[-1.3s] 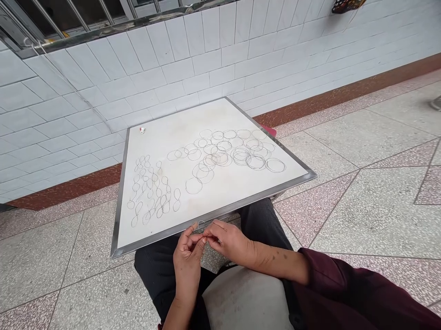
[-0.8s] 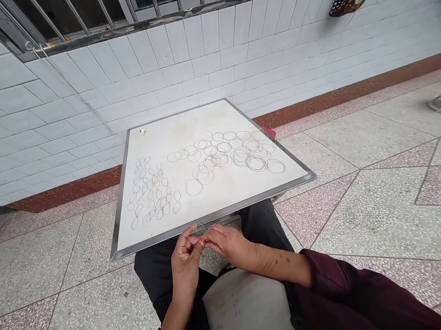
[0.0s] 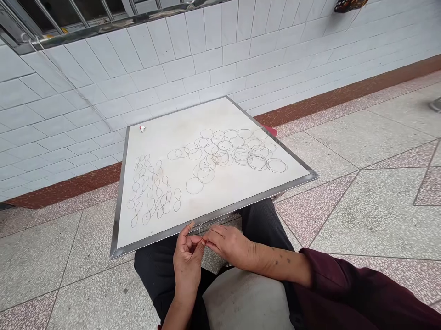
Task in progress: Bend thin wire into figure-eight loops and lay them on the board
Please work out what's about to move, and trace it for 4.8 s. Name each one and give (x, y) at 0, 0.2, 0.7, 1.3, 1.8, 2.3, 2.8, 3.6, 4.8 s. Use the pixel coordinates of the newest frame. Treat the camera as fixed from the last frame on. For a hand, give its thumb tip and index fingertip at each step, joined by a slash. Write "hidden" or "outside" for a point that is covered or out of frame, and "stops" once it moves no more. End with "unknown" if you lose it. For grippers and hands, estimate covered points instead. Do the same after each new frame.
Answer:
thin wire loop: (201, 234) (200, 235) (199, 235) (199, 237) (194, 238) (193, 240) (193, 240) (195, 236) (199, 236)
left hand: (203, 237)/(193, 224) (204, 239)/(192, 223) (204, 240)/(192, 223) (207, 243)/(196, 226) (197, 240)/(186, 226) (193, 240)/(181, 225) (193, 240)/(180, 227) (196, 239)/(186, 225) (201, 241)/(189, 224)
right hand: (205, 244)/(206, 244) (205, 244)/(204, 244) (206, 246)/(201, 246) (205, 250)/(204, 251) (205, 251)/(200, 232) (202, 245)/(203, 248) (203, 242)/(202, 246) (206, 239)/(205, 245) (204, 240)/(201, 236)

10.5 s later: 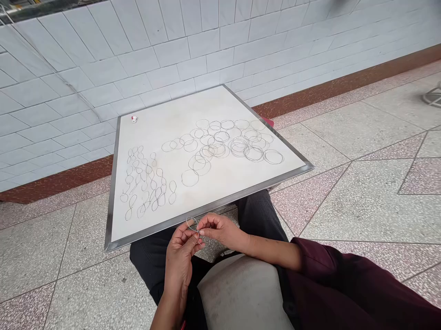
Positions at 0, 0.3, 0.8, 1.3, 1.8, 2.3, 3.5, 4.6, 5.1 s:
left hand: (198, 232)/(192, 221) (199, 233)/(192, 222) (199, 233)/(192, 221) (200, 233)/(193, 221) (200, 233)/(192, 220) (198, 233)/(191, 219) (197, 230)/(187, 215) (199, 230)/(187, 214) (201, 230)/(190, 212)

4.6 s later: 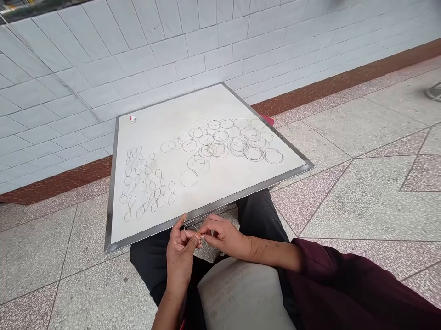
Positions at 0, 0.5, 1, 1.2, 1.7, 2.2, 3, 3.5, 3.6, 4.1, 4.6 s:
left hand: (198, 232)/(186, 215) (200, 231)/(189, 213) (201, 233)/(186, 212) (203, 235)/(186, 212) (200, 235)/(184, 213) (200, 236)/(188, 217) (202, 237)/(190, 218) (202, 236)/(190, 217) (200, 236)/(191, 218) (201, 240)/(198, 224) (203, 240)/(196, 225)

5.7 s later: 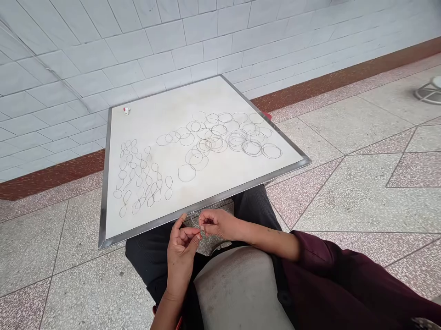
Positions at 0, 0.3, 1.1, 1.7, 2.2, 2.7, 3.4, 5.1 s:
thin wire loop: (201, 229) (200, 229) (198, 229) (198, 227) (197, 229) (196, 228) (183, 212) (146, 148)
left hand: (200, 232)/(186, 214) (199, 232)/(185, 214) (196, 232)/(188, 217) (198, 235)/(190, 217) (199, 234)/(192, 219) (196, 233)/(190, 220) (176, 216)/(172, 206) unknown
right hand: (201, 230)/(203, 229) (200, 230)/(202, 230) (199, 229)/(201, 229) (198, 229)/(200, 228) (197, 233)/(200, 231) (195, 224)/(197, 226) (178, 204)/(183, 205) (144, 149)/(148, 148)

